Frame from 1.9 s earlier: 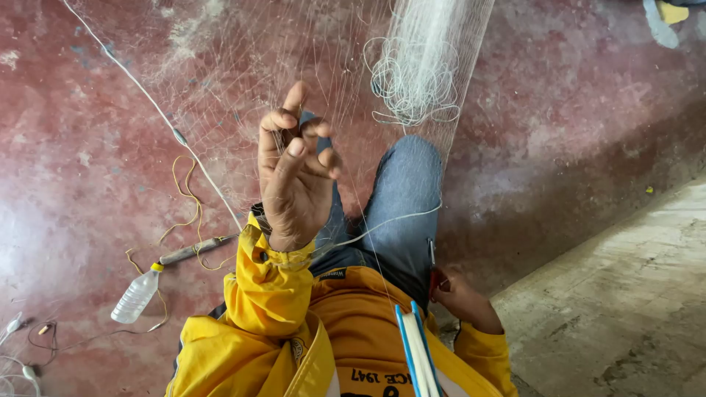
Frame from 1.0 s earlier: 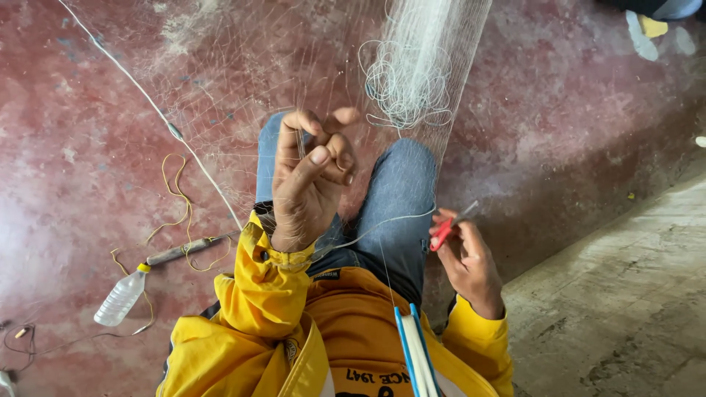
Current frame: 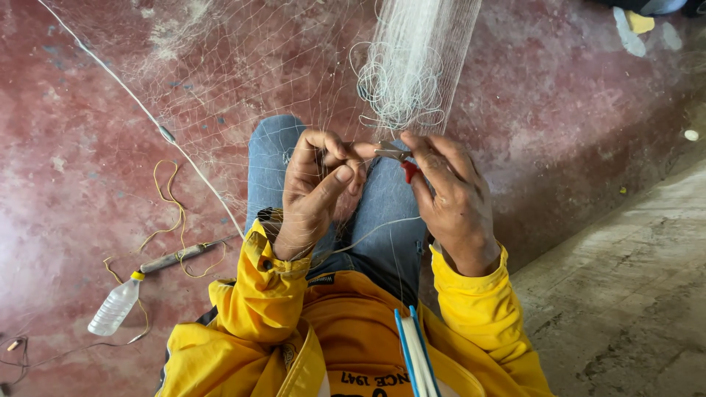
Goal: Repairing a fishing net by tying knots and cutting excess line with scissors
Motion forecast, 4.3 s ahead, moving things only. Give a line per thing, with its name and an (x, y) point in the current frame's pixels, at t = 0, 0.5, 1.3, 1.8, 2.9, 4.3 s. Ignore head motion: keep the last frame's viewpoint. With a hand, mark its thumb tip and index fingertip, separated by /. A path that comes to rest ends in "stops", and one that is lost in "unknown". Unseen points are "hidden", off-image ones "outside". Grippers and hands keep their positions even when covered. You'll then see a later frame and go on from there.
red-handled scissors: (404, 161) (402, 158) (445, 95) (430, 67) (397, 100) (410, 88)
white fishing net: (351, 83) (348, 86) (355, 39) (361, 7) outside outside
left hand: (349, 170)/(336, 156) (346, 166)/(335, 154) (316, 99)/(318, 105) (315, 76)/(349, 77) outside outside
right hand: (408, 163)/(402, 133) (416, 157)/(401, 135) (445, 128)/(433, 81) (435, 92)/(430, 64) (379, 123)/(389, 81) (400, 105)/(404, 76)

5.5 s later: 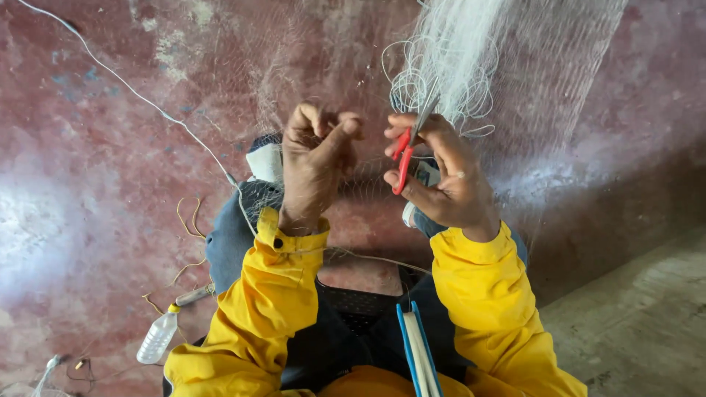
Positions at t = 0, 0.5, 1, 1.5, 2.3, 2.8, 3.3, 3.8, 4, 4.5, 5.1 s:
red-handled scissors: (409, 144) (382, 189) (375, 181) (380, 180) (383, 179) (383, 177) (398, 155) (382, 145) (379, 140) (377, 132) (378, 131)
white fishing net: (392, 72) (387, 73) (369, 78) (368, 79) (363, 79) (365, 79) (365, 74) (361, 74) (361, 73) (359, 74) (354, 77)
left hand: (351, 127)/(320, 133) (336, 117)/(315, 135) (335, 124)/(316, 142) (341, 130)/(319, 147) (344, 133)/(324, 144) (349, 136)/(329, 147) (316, 124)/(310, 128) (338, 140)/(332, 141) (346, 143)/(340, 144) (344, 139)/(345, 143) (347, 139)/(348, 143)
right hand: (388, 175)/(395, 123) (386, 227)/(365, 185) (380, 222)/(366, 187) (386, 217)/(371, 182) (390, 216)/(373, 182) (382, 213)/(367, 178) (389, 191)/(384, 149) (383, 159)/(371, 129) (387, 145)/(375, 114) (384, 133)/(369, 107) (386, 129)/(370, 109)

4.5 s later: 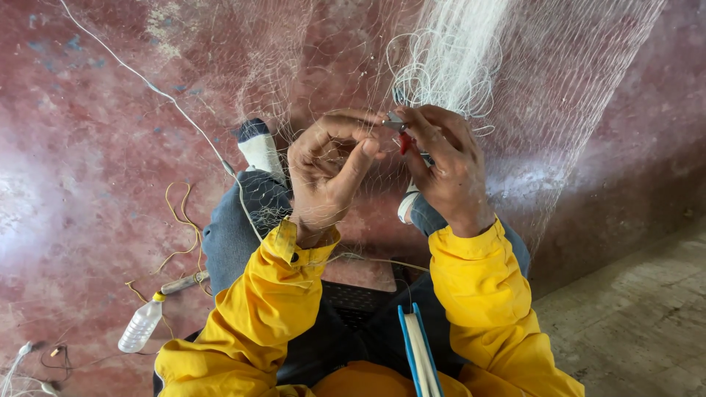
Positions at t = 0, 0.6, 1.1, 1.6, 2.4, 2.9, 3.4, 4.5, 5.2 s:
red-handled scissors: (402, 131) (402, 130) (405, 134) (539, 273) (438, 363) (448, 359) hidden hidden hidden
white fishing net: (397, 69) (392, 73) (396, 78) (416, 134) (450, 238) (500, 289) (531, 327) (559, 359) (548, 336)
left hand: (375, 139)/(374, 143) (379, 139)/(378, 143) (370, 133)/(377, 135) (329, 141)/(329, 135) (358, 212)/(370, 213) (386, 273)/(407, 256) (416, 320)/(436, 300) (432, 352)/(475, 332) (420, 330)/(463, 318)
right hand: (407, 132)/(398, 105) (408, 128)/(398, 106) (406, 136)/(397, 112) (501, 302)/(557, 258) (440, 385)/(432, 363) (448, 367)/(450, 344) (441, 356)/(450, 324) (447, 356)/(443, 328) (440, 331)/(445, 319)

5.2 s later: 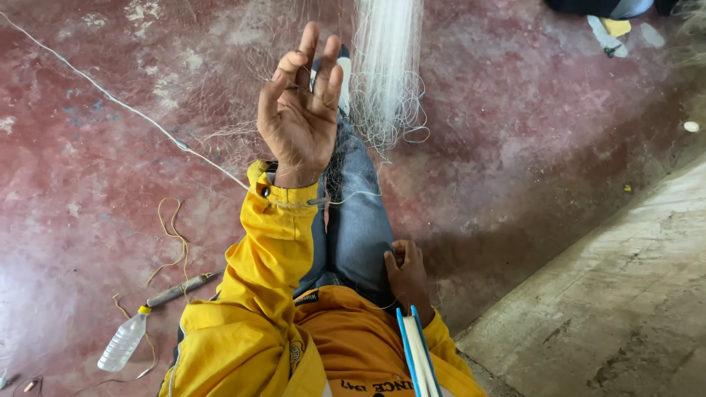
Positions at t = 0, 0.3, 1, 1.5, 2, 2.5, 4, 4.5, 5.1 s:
blue netting needle: (417, 353) (417, 353) (417, 353) (409, 243) (348, 126) (350, 120) (360, 114) (362, 109) (412, 101)
white fishing net: (360, 77) (354, 57) (332, 0) outside outside outside outside outside outside
left hand: (284, 75)/(303, 60) (282, 65)/(298, 58) (297, 36)/(294, 51) (308, 41)/(298, 56) (293, 35)/(281, 51) (300, 32)/(289, 47) (307, 35)/(294, 51) (325, 38)/(309, 50) (305, 34)/(292, 50)
right hand: (388, 253)/(394, 247) (379, 257)/(386, 252) (412, 129)/(413, 122) outside/(364, 21) (329, 11)/(317, 5) (331, 11)/(320, 4) (328, 11)/outside outside outside

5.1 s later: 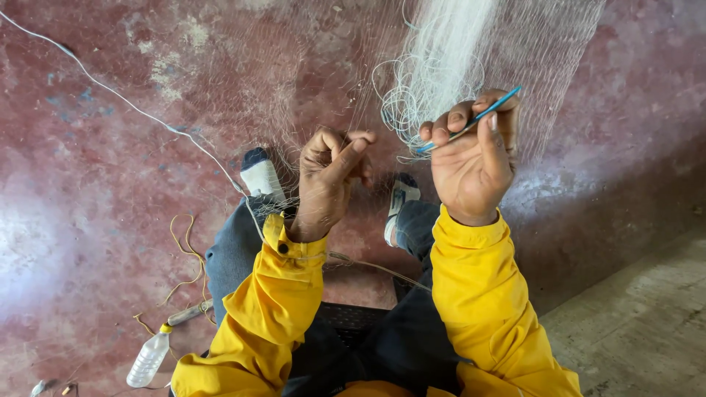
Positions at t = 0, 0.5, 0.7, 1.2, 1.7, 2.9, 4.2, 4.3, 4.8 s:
blue netting needle: (470, 122) (430, 157) (398, 176) (401, 179) (448, 168) (429, 143) (414, 160) (413, 158) (411, 170)
white fishing net: (388, 83) (381, 80) (380, 78) (378, 79) (376, 85) (378, 90) (369, 91) stops
left hand: (360, 143)/(339, 164) (355, 142)/(331, 162) (354, 146)/(336, 163) (360, 141)/(337, 162) (350, 137)/(327, 157) (354, 138)/(329, 167) (370, 140)/(334, 169) (368, 138)/(332, 168) (355, 135)/(321, 165)
right hand: (490, 118)/(482, 109) (400, 152)/(398, 149) (366, 161)/(359, 161) (366, 163)/(357, 163) (396, 168)/(403, 162) (390, 140)/(388, 138) (370, 142)/(372, 134) (371, 150)/(373, 130) (373, 178)/(370, 174)

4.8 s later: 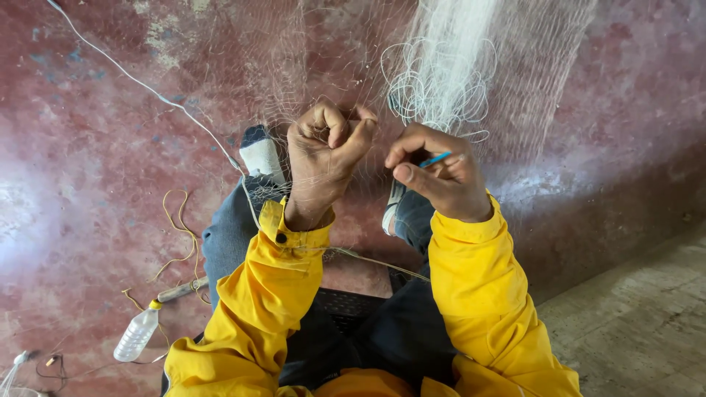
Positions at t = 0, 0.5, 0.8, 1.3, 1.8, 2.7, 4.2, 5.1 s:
blue netting needle: (432, 161) (430, 189) (415, 194) (417, 178) (396, 139) (443, 118) (404, 131) (401, 128)
left hand: (376, 120)/(337, 149) (375, 120)/(336, 149) (369, 118)/(337, 146) (341, 110)/(315, 129) (373, 129)/(354, 151) (389, 129)/(353, 143) (376, 117)/(367, 125) (377, 120)/(373, 128)
right hand: (392, 167)/(387, 162) (396, 219)/(390, 215) (380, 209)/(381, 218) (401, 193)/(376, 191) (398, 140)/(391, 131) (435, 129)/(419, 112) (419, 133)/(401, 119) (410, 129)/(405, 122)

